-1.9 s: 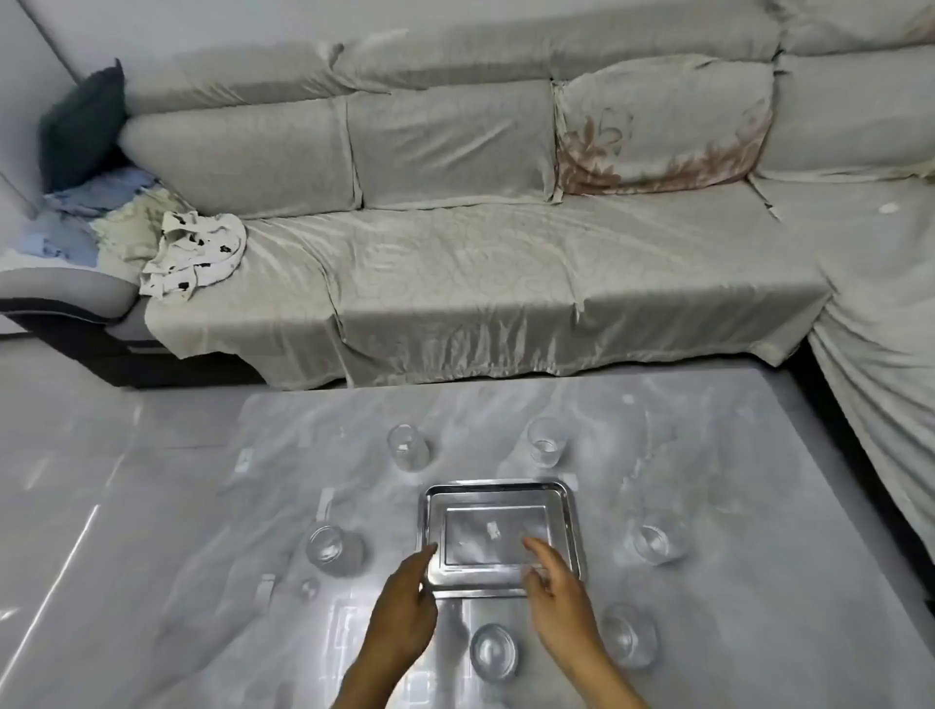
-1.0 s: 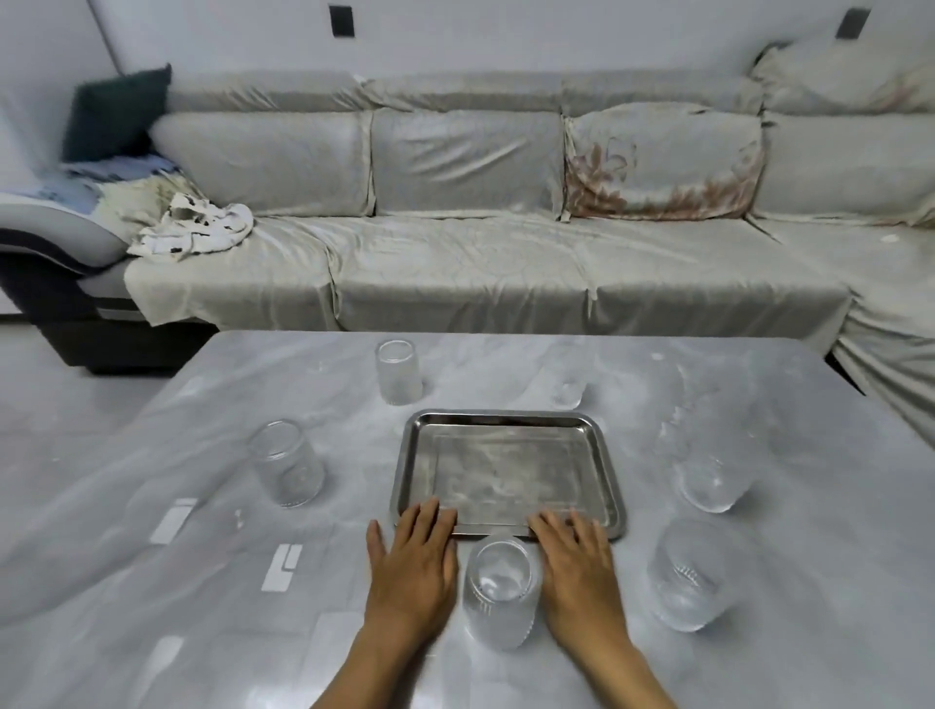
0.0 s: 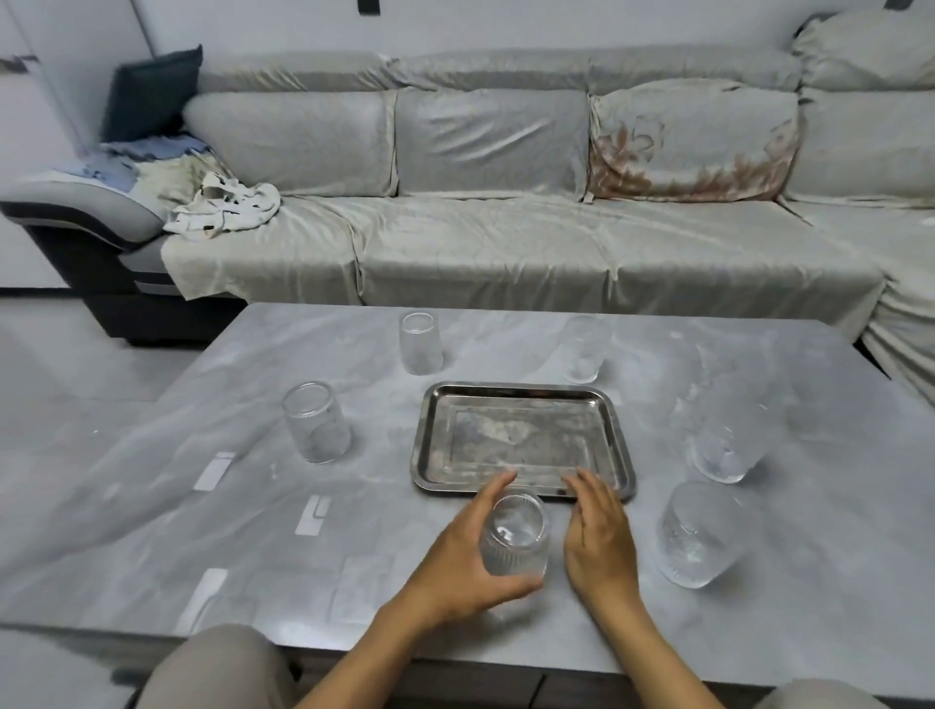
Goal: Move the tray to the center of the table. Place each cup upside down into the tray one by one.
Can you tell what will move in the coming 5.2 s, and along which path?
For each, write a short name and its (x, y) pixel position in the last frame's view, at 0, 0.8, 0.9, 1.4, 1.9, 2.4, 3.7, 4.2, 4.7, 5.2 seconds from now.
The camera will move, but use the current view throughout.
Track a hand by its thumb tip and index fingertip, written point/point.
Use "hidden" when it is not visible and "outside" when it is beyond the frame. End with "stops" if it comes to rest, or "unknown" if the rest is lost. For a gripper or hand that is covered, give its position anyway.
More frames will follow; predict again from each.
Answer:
clear ribbed glass cup: (514, 538) (489, 372) (472, 379) (460, 391) stops
clear ribbed glass cup: (701, 534) (701, 534) (701, 534) (701, 534) (701, 534) (696, 533) (509, 392) stops
clear ribbed glass cup: (317, 421) (317, 421) (317, 421) (317, 421) (317, 421) (317, 421) (317, 421) (317, 421) (476, 380) (587, 381)
left hand: (543, 577)/(517, 473) (432, 430)/(415, 408) (426, 437)/(431, 420) (423, 436)/(435, 418) (426, 426)/(422, 420) (487, 461)/(492, 424) (455, 411)/(469, 375) (356, 402)/(308, 365) (509, 408)/(469, 332) (518, 421)/(510, 378)
right hand: (586, 517)/(570, 479) (454, 403)/(492, 369) (446, 407)/(484, 372) (441, 420)/(478, 388) (452, 421)/(494, 377) (663, 542)/(678, 484) (491, 416)/(521, 381) (506, 451)/(538, 404) (473, 440)/(509, 365) (559, 390)/(604, 358)

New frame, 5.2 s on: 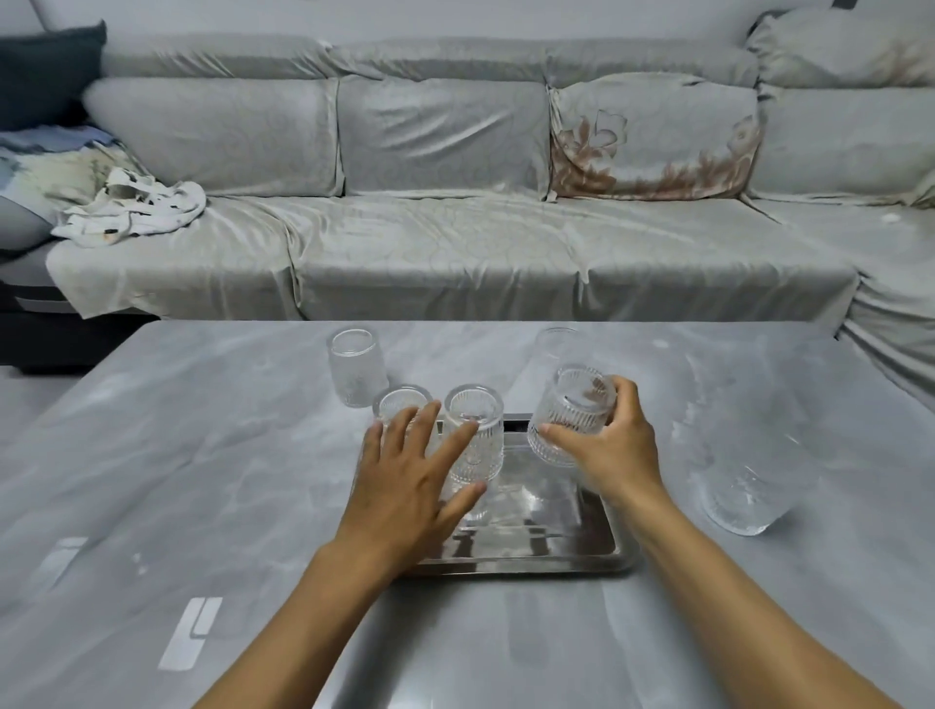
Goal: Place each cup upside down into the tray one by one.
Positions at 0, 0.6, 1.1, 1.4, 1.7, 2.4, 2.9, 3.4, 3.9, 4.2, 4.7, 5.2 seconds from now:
clear ribbed glass cup: (571, 415) (539, 430) stops
clear ribbed glass cup: (754, 482) (754, 482) (765, 479) (694, 448) (484, 456) (394, 497) (403, 497) stops
clear ribbed glass cup: (557, 355) (557, 355) (557, 355) (557, 355) (557, 355) (557, 355) (557, 355) (560, 365) (539, 362) (447, 413) (500, 473) (482, 491)
left hand: (483, 479)/(469, 416) (474, 487)/(462, 416) (459, 497)/(437, 436) (471, 483)/(471, 484) (448, 458)/(458, 454) (425, 504)/(380, 443) (427, 464)/(399, 410) (415, 428)/(410, 395) (466, 434)/(432, 367) (454, 451)/(402, 383) (475, 495)/(448, 417) (404, 505)/(414, 452)
right hand: (536, 429)/(591, 383) (514, 456)/(573, 386) (713, 493)/(799, 469) (646, 454)/(709, 417) (461, 505)/(514, 433) (464, 574)/(467, 504) (465, 547)/(469, 498) (571, 379)/(570, 369) (552, 403)/(564, 394) (468, 476)/(516, 402) (458, 521)/(511, 442) (450, 535)/(508, 458)

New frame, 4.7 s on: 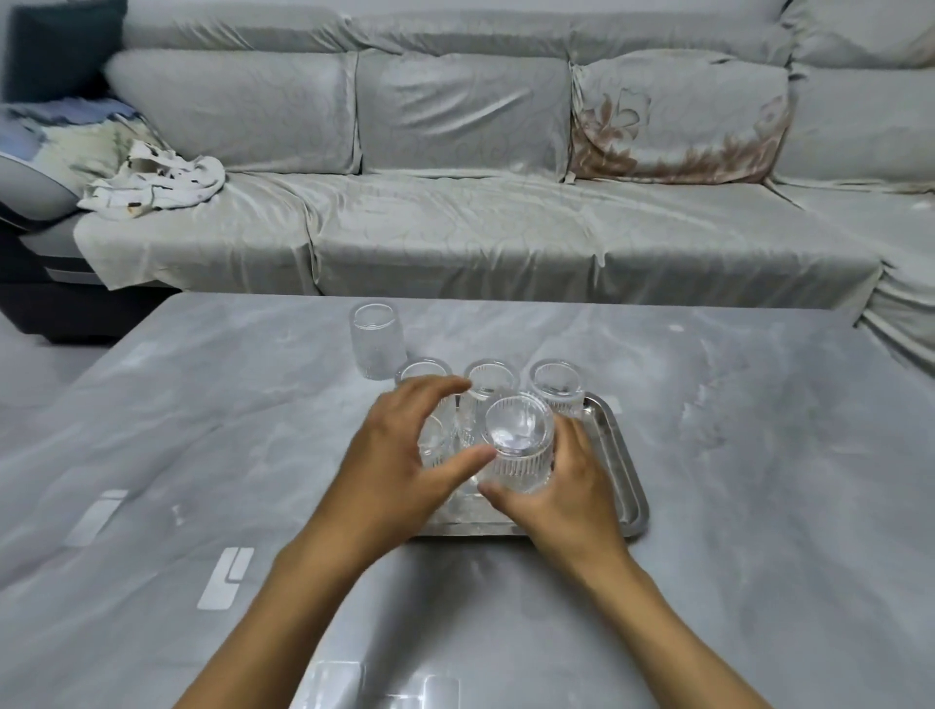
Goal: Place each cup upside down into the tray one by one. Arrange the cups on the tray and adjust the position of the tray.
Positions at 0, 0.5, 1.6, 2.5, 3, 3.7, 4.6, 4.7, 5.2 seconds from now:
clear ribbed glass cup: (516, 443) (497, 461) stops
clear ribbed glass cup: (377, 339) (377, 339) (386, 341) (592, 405) (583, 457) (566, 463) stops
left hand: (495, 458)/(471, 385) (424, 468)/(435, 419) (405, 336)/(385, 297) (532, 430)/(510, 345) (425, 443)/(417, 409) (385, 425)/(382, 405) (371, 501)/(375, 480) (390, 506)/(374, 434) (404, 509)/(400, 407)
right hand: (476, 484)/(528, 413) (467, 499)/(523, 430) (450, 497)/(461, 454) (548, 425)/(626, 356) (555, 467)/(593, 404) (549, 483)/(585, 407) (625, 500)/(627, 492) (616, 492)/(620, 447) (584, 504)/(570, 395)

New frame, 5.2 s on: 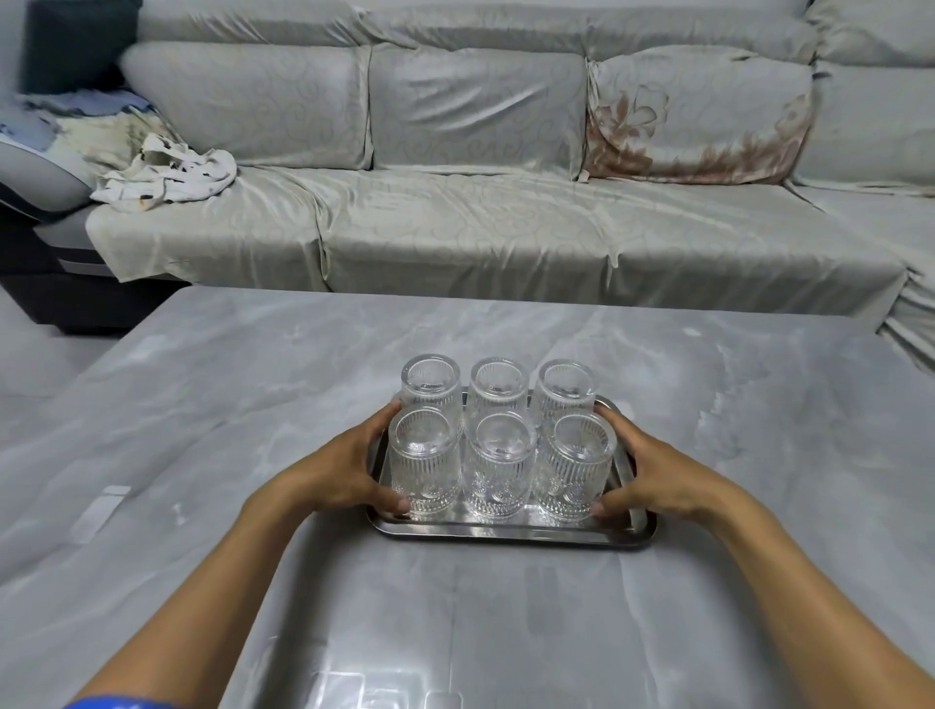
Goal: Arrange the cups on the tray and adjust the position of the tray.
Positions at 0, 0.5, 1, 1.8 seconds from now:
left hand: (409, 515)/(406, 409) (456, 404)/(452, 336) (498, 416)/(496, 382) (408, 499)/(371, 401)
right hand: (595, 515)/(583, 401) (570, 411)/(578, 346) (512, 414)/(514, 378) (612, 505)/(612, 475)

